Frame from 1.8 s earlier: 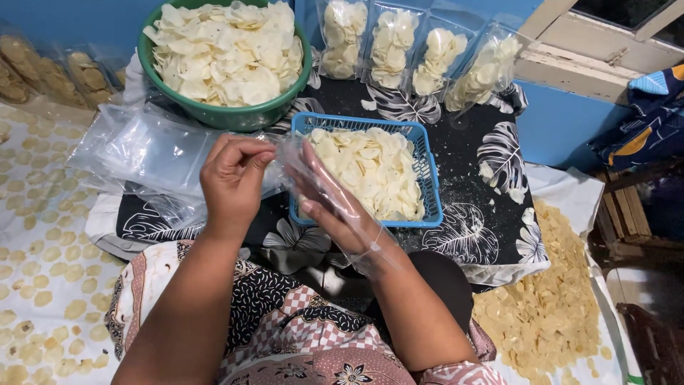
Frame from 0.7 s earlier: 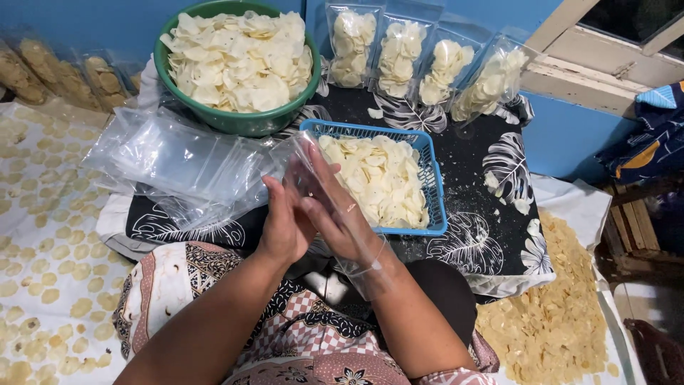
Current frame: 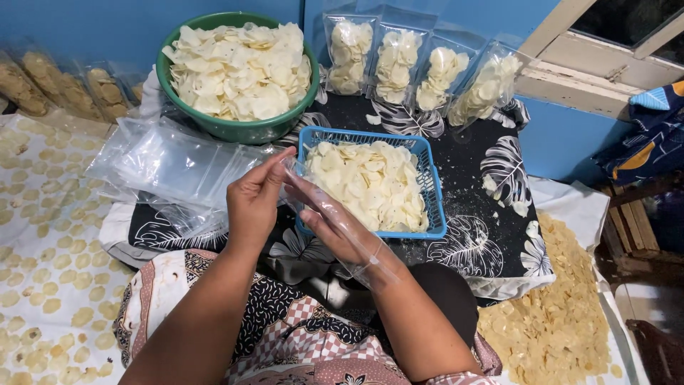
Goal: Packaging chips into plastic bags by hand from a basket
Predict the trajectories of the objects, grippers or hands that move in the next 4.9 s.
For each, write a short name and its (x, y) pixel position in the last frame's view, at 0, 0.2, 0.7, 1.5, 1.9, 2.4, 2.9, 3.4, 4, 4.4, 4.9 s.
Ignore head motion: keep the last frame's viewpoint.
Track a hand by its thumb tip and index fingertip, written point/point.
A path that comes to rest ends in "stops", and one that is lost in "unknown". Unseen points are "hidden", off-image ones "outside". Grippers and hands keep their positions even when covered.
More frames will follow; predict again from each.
clear plastic pouch: (340, 221) (339, 220) (334, 228) (324, 225) (332, 222) (333, 229) (334, 227) (331, 222) (323, 218) (334, 222) (305, 201)
left hand: (283, 168)/(292, 154) (279, 166)/(288, 150) (280, 169)/(290, 154) (313, 191)/(285, 155) (323, 185)/(290, 145) (271, 168)/(288, 152) (271, 165)/(295, 144) (272, 165)/(291, 145) (268, 163)/(281, 142) (283, 170)/(297, 151) (241, 146)/(257, 130)
right hand: (300, 215)/(289, 176) (292, 214)/(284, 171) (292, 218)/(285, 178) (294, 210)/(284, 169) (303, 211)/(302, 159) (293, 220)/(296, 164) (291, 219)/(297, 165) (291, 215)/(287, 175) (288, 210)/(286, 168) (295, 204)/(294, 162) (307, 213)/(293, 197)

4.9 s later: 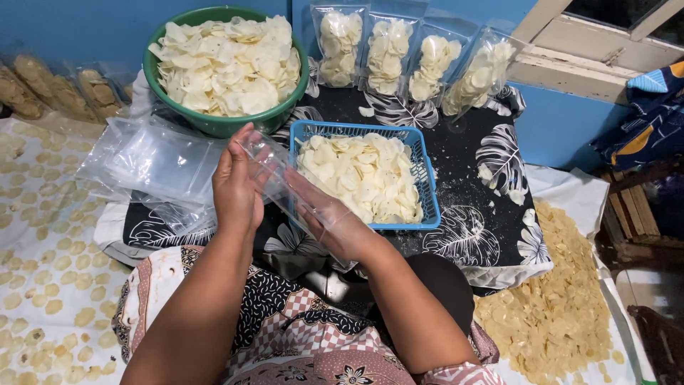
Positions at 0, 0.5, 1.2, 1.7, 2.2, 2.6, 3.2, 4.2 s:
clear plastic pouch: (297, 196) (283, 172) (250, 208) (246, 165) (285, 153) (299, 164) (303, 167) (285, 157)
pale chip: hidden hidden hidden hidden hidden (370, 146) (325, 135) hidden
left hand: (229, 143)/(246, 126) (203, 146)/(216, 130) (249, 255)/(258, 144) (272, 181)/(222, 114) (309, 186)/(265, 131) (309, 196)/(278, 137) (309, 201)/(279, 139) (298, 191)/(260, 132)
right hand: (298, 208)/(285, 193) (310, 245)/(294, 191) (282, 188)/(271, 188) (372, 130)/(368, 126) (374, 165)/(371, 163) (381, 151)/(378, 147) (337, 139)/(328, 123) (374, 160)/(369, 154)

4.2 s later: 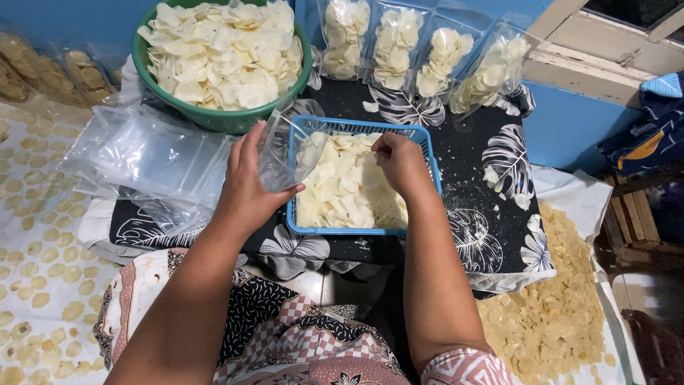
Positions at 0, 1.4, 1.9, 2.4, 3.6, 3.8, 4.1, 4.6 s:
clear plastic pouch: (289, 152) (299, 162) (295, 157) (296, 159) (292, 158) (300, 163) (305, 164) (278, 146)
pale chip: hidden hidden hidden hidden hidden (375, 132) (339, 146) hidden
left hand: (301, 189)/(262, 124) (311, 199)/(279, 128) (304, 192)/(270, 127) (304, 194)/(272, 127) (312, 203)/(269, 126) (317, 211)/(277, 131) (315, 203)/(283, 134) (303, 188)/(258, 129)
right hand: (380, 158)/(376, 152) (369, 127)/(367, 119) (365, 168)/(369, 151) (387, 127)/(380, 123) (375, 158)/(375, 159) (388, 132)/(386, 128) (352, 147)/(348, 135) (355, 161)/(359, 164)

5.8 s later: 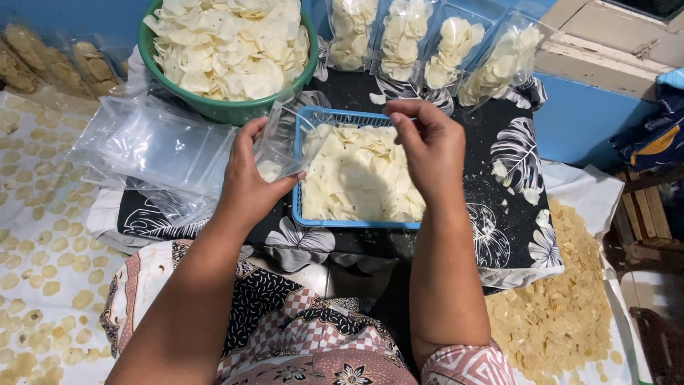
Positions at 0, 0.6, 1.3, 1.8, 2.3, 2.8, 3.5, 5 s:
clear plastic pouch: (286, 144) (281, 145) (282, 144) (299, 153) (294, 145) (293, 143) (297, 155) (299, 154)
left hand: (303, 177)/(265, 120) (300, 175)/(259, 120) (301, 176)/(260, 118) (307, 193)/(276, 124) (307, 185)/(269, 121) (305, 182)/(267, 119) (309, 192)/(278, 125) (307, 193)/(278, 128)
right hand: (394, 118)/(391, 107) (397, 160)/(396, 147) (408, 178)/(404, 177) (374, 123)/(370, 114) (393, 168)/(391, 163) (388, 171)/(387, 168) (379, 122)/(371, 109) (397, 124)/(391, 115)

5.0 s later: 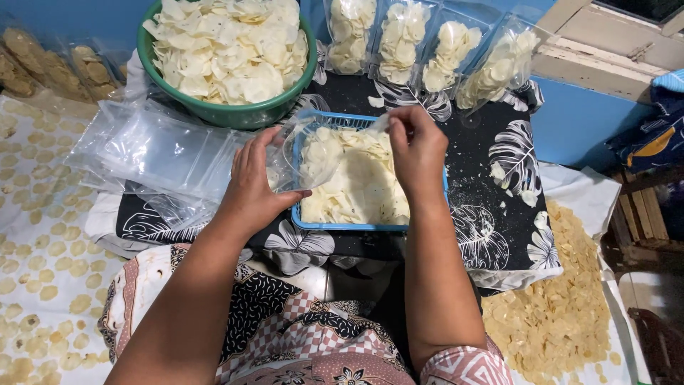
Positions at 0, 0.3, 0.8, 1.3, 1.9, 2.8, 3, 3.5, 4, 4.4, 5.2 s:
pale chip: (378, 124) (332, 128) hidden hidden hidden hidden hidden hidden hidden hidden hidden
pale chip: hidden hidden hidden hidden hidden hidden (374, 167) (381, 142) hidden hidden hidden
right hand: (396, 124)/(390, 115) (351, 132)/(345, 119) (396, 162)/(412, 140) (367, 164)/(379, 137) (374, 164)/(378, 154) (387, 190)/(383, 178) (385, 172)/(386, 170) (390, 146)/(383, 122) (377, 133)/(370, 118) (376, 177)/(371, 163) (349, 143)/(351, 134)

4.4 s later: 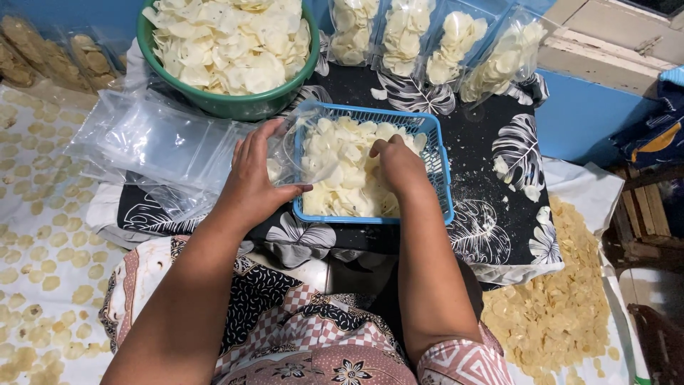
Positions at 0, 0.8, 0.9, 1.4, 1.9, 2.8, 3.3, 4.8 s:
clear plastic pouch: (297, 150) (301, 153) (300, 153) (297, 146) (300, 146) (253, 126) (271, 135) (269, 131)
left hand: (309, 189)/(280, 121) (312, 192)/(285, 123) (311, 194)/(285, 123) (309, 190)/(277, 122) (314, 199)/(279, 121) (286, 156)/(230, 107) (301, 173)/(247, 113) (298, 169)/(246, 114)
right hand: (379, 172)/(374, 158) (353, 137)/(355, 128) (358, 134)/(354, 125) (353, 158)/(352, 145) (395, 110)/(391, 110) (369, 163)/(371, 162) (384, 150)/(380, 149) (358, 188)/(358, 183)

